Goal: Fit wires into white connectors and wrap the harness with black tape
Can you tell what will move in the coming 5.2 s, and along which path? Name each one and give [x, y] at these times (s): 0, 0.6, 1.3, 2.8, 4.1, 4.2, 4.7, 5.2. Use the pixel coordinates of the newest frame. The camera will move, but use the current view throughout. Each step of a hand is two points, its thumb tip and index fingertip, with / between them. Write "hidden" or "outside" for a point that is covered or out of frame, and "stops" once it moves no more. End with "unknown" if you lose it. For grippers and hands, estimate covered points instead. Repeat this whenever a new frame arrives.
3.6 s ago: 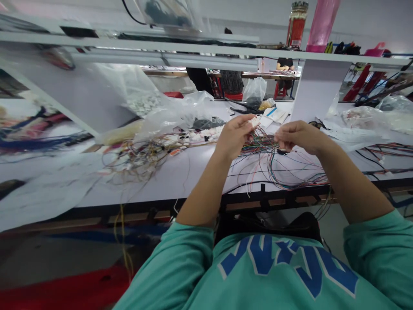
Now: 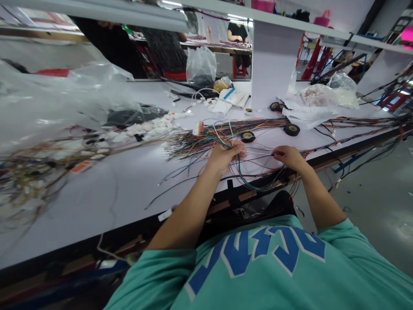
multicoloured wire harness with white connector: [200, 130] [203, 132] [214, 131] [218, 128] [224, 125] [221, 124] [190, 124] [150, 134]
left hand: [247, 147]/[242, 146] [249, 148]/[245, 147] [247, 153]/[250, 150] [235, 137]/[234, 143] [236, 154]/[232, 151] [236, 152]/[230, 151] [214, 127]/[213, 130] [131, 98]/[155, 110]
right hand: [276, 157]/[273, 156] [275, 159]/[274, 159] [233, 139]/[232, 141] [281, 98]/[280, 109] [275, 108]/[268, 113] [275, 106]/[262, 113] [269, 140]/[250, 130] [292, 164]/[282, 163]

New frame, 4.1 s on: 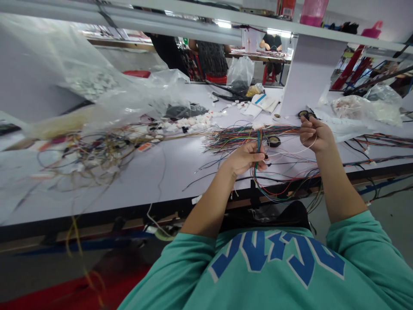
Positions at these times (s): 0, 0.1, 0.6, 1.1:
multicoloured wire harness with white connector: [258, 129] [256, 128] [234, 126] [206, 131]
left hand: [267, 158]/[261, 154] [267, 156]/[259, 153] [249, 130]/[248, 132] [197, 101]/[213, 111]
right hand: [307, 118]/[300, 122] [308, 116]/[294, 122] [307, 150]/[286, 137] [320, 177]/[308, 174]

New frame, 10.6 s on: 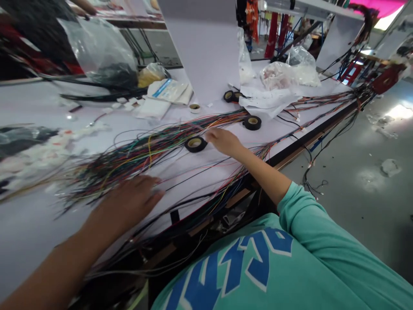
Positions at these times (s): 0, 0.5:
thin green wire: [216, 141] [184, 154]
left hand: [159, 187]/[160, 186] [187, 161]/[193, 151]
right hand: [205, 134]/[206, 142] [186, 161]/[186, 161]

